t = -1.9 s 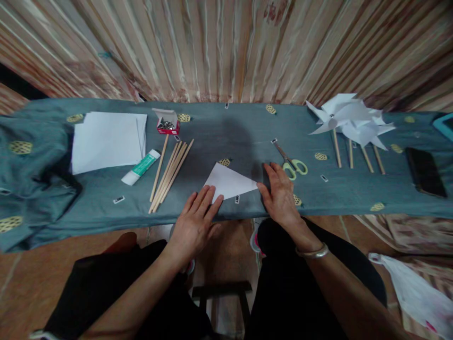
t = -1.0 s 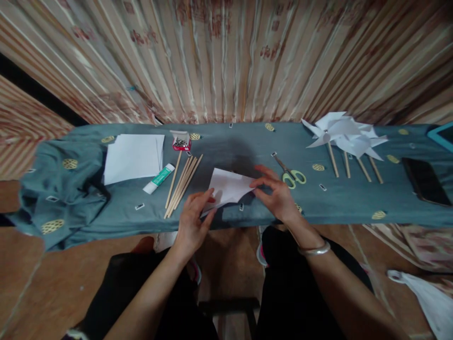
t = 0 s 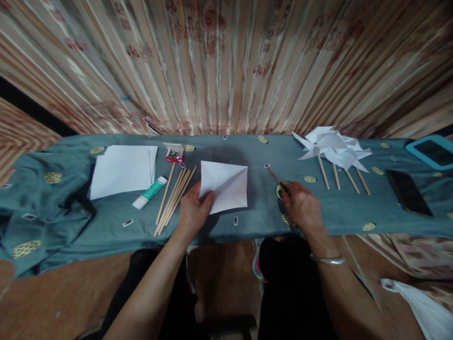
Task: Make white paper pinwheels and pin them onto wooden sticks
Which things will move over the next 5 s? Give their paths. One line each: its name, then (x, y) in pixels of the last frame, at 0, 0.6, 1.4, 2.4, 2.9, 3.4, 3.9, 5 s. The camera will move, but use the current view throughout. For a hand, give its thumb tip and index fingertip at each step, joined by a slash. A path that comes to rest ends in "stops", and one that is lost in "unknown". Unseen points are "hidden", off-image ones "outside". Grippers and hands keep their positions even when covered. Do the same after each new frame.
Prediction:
creased white paper square: (224, 186) (216, 175) (226, 172) (199, 161) (205, 162) stops
scissors with light green handles: (279, 183) (265, 189) (259, 176) (237, 213) stops
left hand: (214, 193)/(213, 188) (209, 181)/(203, 173) (210, 178)/(208, 171) (185, 167)/(179, 162) (191, 169)/(187, 162) (192, 171)/(188, 163) stops
right hand: (284, 191)/(281, 184) (271, 198)/(272, 192) (242, 183)/(247, 178) (234, 226)/(224, 219) (236, 224)/(224, 216) (234, 223)/(223, 217) (232, 225)/(225, 219) (230, 230)/(224, 217)

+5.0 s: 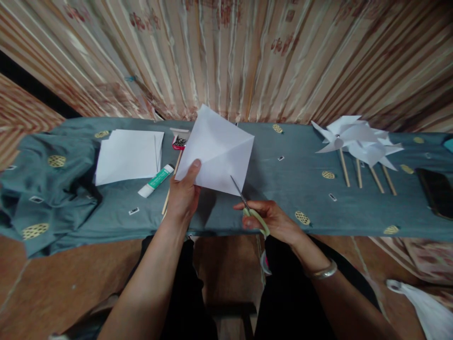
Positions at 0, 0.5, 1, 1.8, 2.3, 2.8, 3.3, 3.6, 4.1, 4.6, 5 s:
creased white paper square: (217, 154) (222, 157) (222, 156) (228, 159) (227, 160) (230, 162) (229, 161) (229, 161) (231, 162) (218, 164) (245, 196)
scissors with light green handles: (247, 207) (249, 207) (248, 207) (250, 206) (249, 206) (251, 205) (250, 205) (250, 204) (252, 204) (291, 203) (279, 185)
left hand: (201, 160)/(196, 153) (207, 160)/(203, 156) (207, 161)/(201, 155) (214, 163)/(205, 156) (215, 163)/(206, 156) (219, 165)/(209, 158) (217, 165)/(209, 159) (218, 166)/(209, 159) (220, 166)/(211, 159) (203, 165)/(199, 161) (238, 187)/(230, 192)
right hand: (240, 225)/(233, 210) (241, 222)/(233, 211) (240, 226)/(235, 211) (240, 220)/(233, 209) (240, 218)/(235, 209) (241, 218)/(243, 218) (238, 218)/(236, 211) (238, 219)/(240, 214) (239, 216)/(238, 212) (282, 210)/(273, 205) (265, 196)/(266, 183)

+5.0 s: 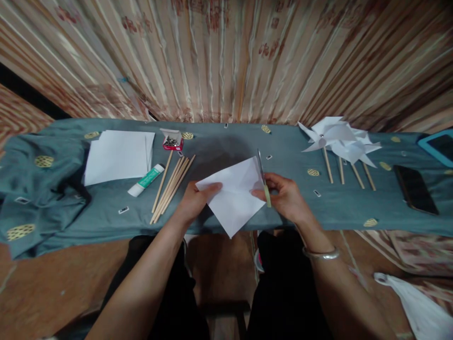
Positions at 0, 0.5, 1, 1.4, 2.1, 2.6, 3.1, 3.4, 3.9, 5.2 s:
creased white paper square: (232, 194) (231, 169) (201, 157) (200, 155) (209, 158) (209, 157) (209, 157) (210, 158) (209, 158) (205, 159)
scissors with light green handles: (264, 182) (260, 173) (241, 194) (236, 211) (236, 207) stops
left hand: (224, 184)/(218, 190) (241, 186)/(237, 174) (192, 163)/(185, 153) (189, 162)/(182, 151) (199, 164)/(192, 157) (215, 175)/(200, 155) (214, 175)/(202, 157) (216, 176)/(204, 158) stops
right hand: (251, 193)/(253, 181) (244, 178)/(250, 171) (231, 200)/(232, 201) (226, 224)/(231, 225) (226, 218)/(231, 219) (228, 217)/(232, 219) (228, 218)/(231, 217) (228, 218)/(231, 217) (227, 219)/(231, 219) (225, 222)/(230, 214)

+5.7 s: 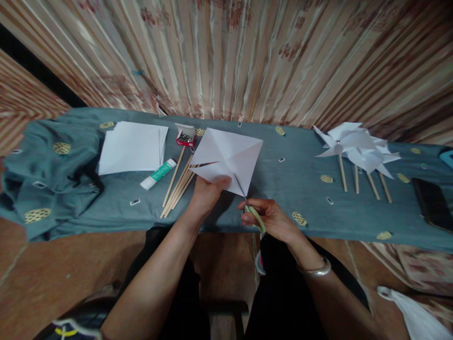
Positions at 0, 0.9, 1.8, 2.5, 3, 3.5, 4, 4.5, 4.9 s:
creased white paper square: (226, 161) (230, 160) (234, 160) (236, 161) (235, 161) (237, 161) (235, 161) (223, 159) (234, 171)
scissors with light green handles: (248, 205) (249, 204) (249, 203) (248, 203) (247, 201) (248, 201) (248, 202) (251, 211) (306, 176)
left hand: (232, 178)/(226, 169) (234, 179)/(227, 171) (236, 182)/(230, 173) (238, 184)/(231, 174) (237, 184)/(231, 174) (238, 185)/(232, 175) (239, 184)/(232, 174) (229, 177)/(221, 162) (229, 192)/(226, 181)
right hand: (238, 222)/(240, 212) (239, 219)/(240, 212) (238, 219)/(239, 211) (236, 215)/(238, 210) (235, 213)/(237, 208) (236, 214)/(238, 209) (235, 213)/(239, 211) (246, 229)/(245, 226) (290, 181)/(288, 177)

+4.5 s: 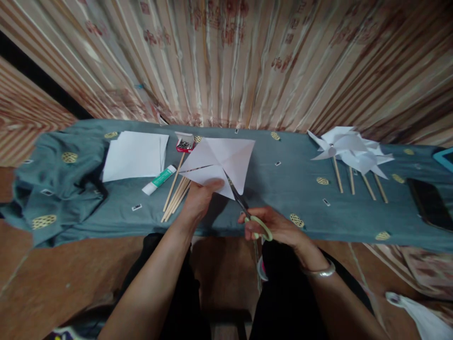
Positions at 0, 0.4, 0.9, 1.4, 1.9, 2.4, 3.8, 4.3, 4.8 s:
creased white paper square: (220, 164) (231, 175) (244, 192) (239, 168) (210, 155) (220, 159) stops
scissors with light green handles: (248, 213) (299, 179) (279, 182) (279, 177) (255, 209) (253, 211) stops
left hand: (226, 181)/(218, 167) (226, 196)/(223, 185) (233, 206)/(232, 201) (240, 179)/(237, 174) (200, 162)/(199, 155) (210, 166)/(213, 158) stops
right hand: (242, 230)/(242, 228) (284, 184)/(283, 180) (264, 194)/(265, 185) (259, 181)/(264, 177) (252, 217)/(242, 217) (251, 221)/(243, 221) (247, 223)/(244, 223) (243, 227)/(244, 223) (244, 227)/(244, 222)

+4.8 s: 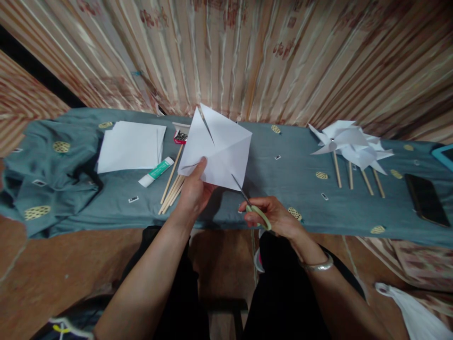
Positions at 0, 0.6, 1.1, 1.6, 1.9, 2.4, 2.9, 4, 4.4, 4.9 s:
creased white paper square: (216, 151) (225, 158) (223, 158) (228, 160) (228, 161) (228, 161) (229, 162) (227, 163) (216, 159) (222, 162)
left hand: (206, 158)/(208, 150) (214, 163)/(218, 158) (213, 163)/(218, 158) (216, 166)/(219, 158) (217, 166)/(219, 159) (216, 166)/(220, 159) (218, 167)/(220, 161) (217, 167)/(219, 162) (206, 163)/(206, 154) (211, 165)/(213, 156)
right hand: (242, 219)/(242, 215) (242, 215)/(242, 214) (239, 214)/(239, 213) (239, 212)/(238, 210) (239, 211)/(240, 210) (239, 211)/(239, 212) (239, 210)/(238, 212) (238, 211)/(239, 214) (257, 222)/(246, 224) (247, 211)/(240, 219)

